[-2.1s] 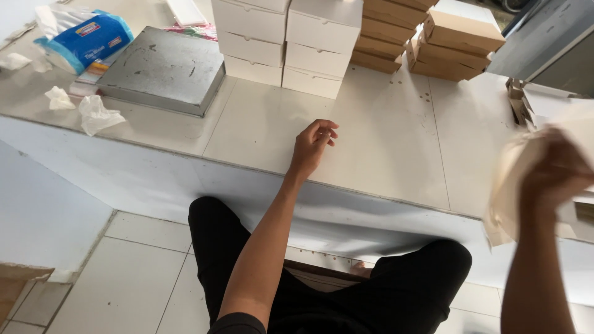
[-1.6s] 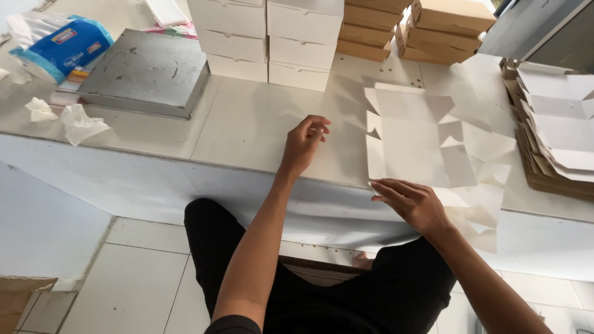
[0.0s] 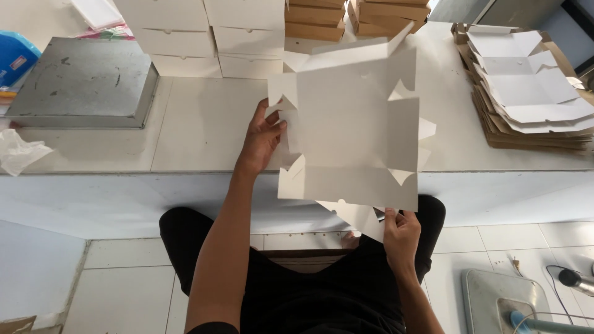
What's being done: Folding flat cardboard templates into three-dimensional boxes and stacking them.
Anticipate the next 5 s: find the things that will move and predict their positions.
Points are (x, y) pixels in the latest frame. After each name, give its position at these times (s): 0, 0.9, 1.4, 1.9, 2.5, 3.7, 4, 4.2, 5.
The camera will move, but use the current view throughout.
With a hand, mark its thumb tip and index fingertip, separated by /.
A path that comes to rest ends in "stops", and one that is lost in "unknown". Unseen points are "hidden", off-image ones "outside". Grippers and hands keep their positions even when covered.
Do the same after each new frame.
white cardboard box template: (357, 213) (335, 141) (337, 144) (345, 139) (349, 153) (320, 142) (319, 134) (318, 138) (317, 133)
white cardboard box template: (347, 128) (470, 103) (542, 89) (526, 90) stops
left hand: (286, 126)/(280, 103) (289, 121)/(293, 101) (289, 122)/(292, 104) (296, 121)/(299, 115) (268, 108)/(274, 112) (307, 142)/(307, 124) (311, 133)/(305, 112) (316, 130)/(303, 111) (309, 128)/(297, 109)

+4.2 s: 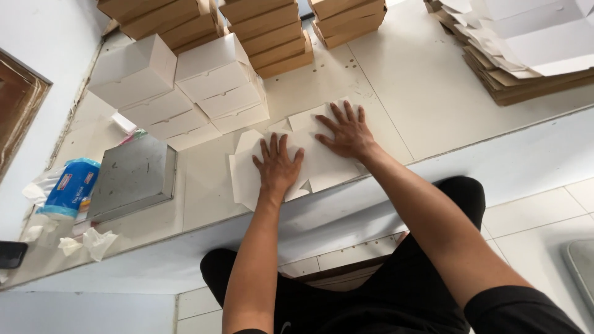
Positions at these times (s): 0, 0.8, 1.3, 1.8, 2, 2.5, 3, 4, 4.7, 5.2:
white cardboard box template: (306, 156) (299, 153) (293, 155) (294, 152) (294, 153) (297, 153) (300, 155) (311, 168) (305, 156) (304, 153)
left hand: (299, 150)/(286, 137) (293, 151)/(280, 137) (257, 176)/(246, 162) (292, 160)/(288, 144) (291, 161)/(288, 144) (291, 160)/(288, 145) (294, 163)/(291, 147) (302, 169)/(320, 157) (343, 156)/(345, 152) (341, 158)/(334, 142)
right hand: (318, 133)/(318, 117) (326, 180)/(315, 167) (324, 179)/(313, 166) (332, 131)/(327, 121) (341, 116)/(345, 92) (345, 118)/(344, 97) (349, 110)/(348, 97) (362, 203)/(364, 180) (364, 184)/(366, 186) (355, 168)/(357, 164)

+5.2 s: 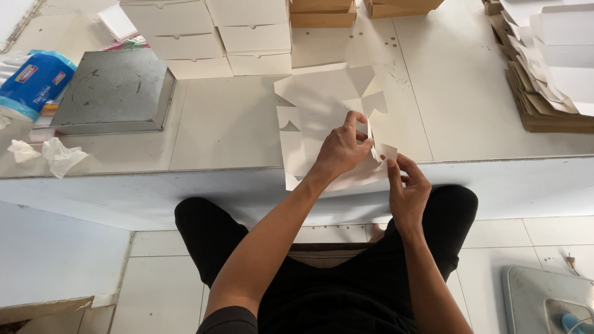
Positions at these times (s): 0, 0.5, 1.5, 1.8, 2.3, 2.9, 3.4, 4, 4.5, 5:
white cardboard box template: (331, 127) (331, 126) (325, 117) (349, 113) (368, 116) (369, 111) (368, 108) (360, 97) (335, 113) (326, 100)
left hand: (369, 143)/(365, 124) (373, 143)/(368, 131) (367, 161)/(362, 144) (332, 163)/(346, 150) (330, 149)/(337, 141) (334, 154)/(338, 143) (337, 150)/(338, 143) (316, 140)/(322, 130) (298, 156)/(306, 132) (303, 157)/(296, 128)
right hand: (386, 158)/(386, 154) (385, 147)/(382, 147) (384, 138)/(374, 139) (403, 142)/(396, 129) (384, 141)/(381, 133) (371, 140)/(365, 134) (361, 142)/(352, 138) (371, 139)/(370, 145) (375, 114)/(378, 116) (335, 165)/(333, 166)

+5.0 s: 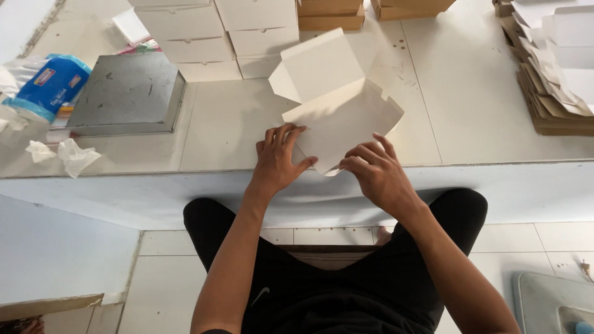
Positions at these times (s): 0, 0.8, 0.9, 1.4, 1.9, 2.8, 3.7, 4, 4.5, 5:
white cardboard box template: (336, 104) (335, 104) (336, 105) (333, 104) (335, 103) (330, 105) stops
left hand: (313, 161)/(306, 131) (332, 146)/(327, 142) (331, 146)/(327, 141) (333, 144)/(327, 140) (334, 153)/(334, 138) (329, 136)/(322, 133) (324, 135)/(318, 130) (328, 141)/(323, 131) (334, 142)/(338, 128) (335, 149)/(352, 134)
right hand: (345, 168)/(343, 169) (370, 156)/(370, 152) (377, 151)/(377, 146) (370, 148)/(364, 138) (363, 151)/(352, 141) (358, 152)/(350, 140) (356, 151)/(347, 142) (357, 149)/(347, 143) (355, 150)/(346, 145) (359, 147)/(355, 134)

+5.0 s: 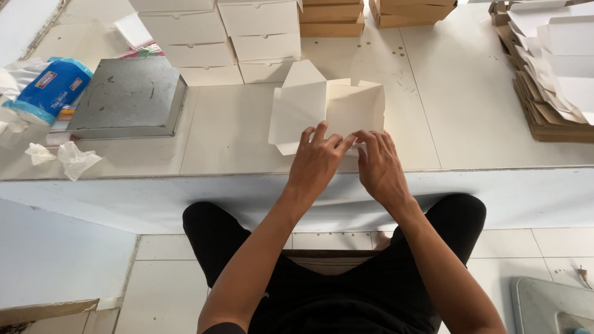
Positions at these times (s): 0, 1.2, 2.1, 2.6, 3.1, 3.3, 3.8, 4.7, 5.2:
white cardboard box template: (329, 109) (338, 111) (346, 108) (370, 107) (355, 104) (343, 104) (337, 108) (325, 121) (345, 117)
left hand: (336, 153)/(352, 138) (309, 142)/(315, 119) (295, 116)/(291, 95) (326, 147)/(326, 132) (318, 139)/(319, 139) (317, 140)/(320, 139) (310, 139)/(315, 133) (320, 149)/(271, 94) (319, 149)/(282, 99)
right hand: (359, 150)/(356, 138) (393, 117)/(390, 95) (375, 133)/(374, 119) (343, 149)/(363, 126) (384, 135)/(415, 104) (339, 136)/(342, 108) (341, 140)/(332, 125) (339, 144)/(334, 125) (338, 135)/(328, 125)

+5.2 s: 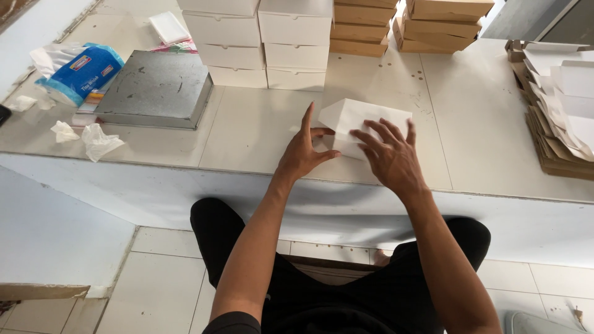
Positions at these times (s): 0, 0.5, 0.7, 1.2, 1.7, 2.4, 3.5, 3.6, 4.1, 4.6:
white cardboard box template: (369, 128) (373, 125) (370, 124) (371, 122) (370, 128) (381, 139) stops
left hand: (340, 156)/(311, 105) (364, 162)/(328, 108) (346, 150)/(328, 105) (361, 155)/(331, 105) (356, 162)/(337, 106) (353, 169)/(350, 116) (354, 172)/(357, 122) (354, 172)/(357, 123) (352, 170)/(359, 127) (359, 150)/(360, 127)
right hand: (361, 144)/(352, 134) (347, 148)/(358, 131) (342, 145)/(357, 129) (352, 131)/(359, 116) (369, 141)/(365, 129) (381, 157)/(379, 134) (382, 159)/(379, 138) (387, 159)/(383, 142) (387, 152)/(387, 143) (413, 144)/(403, 137)

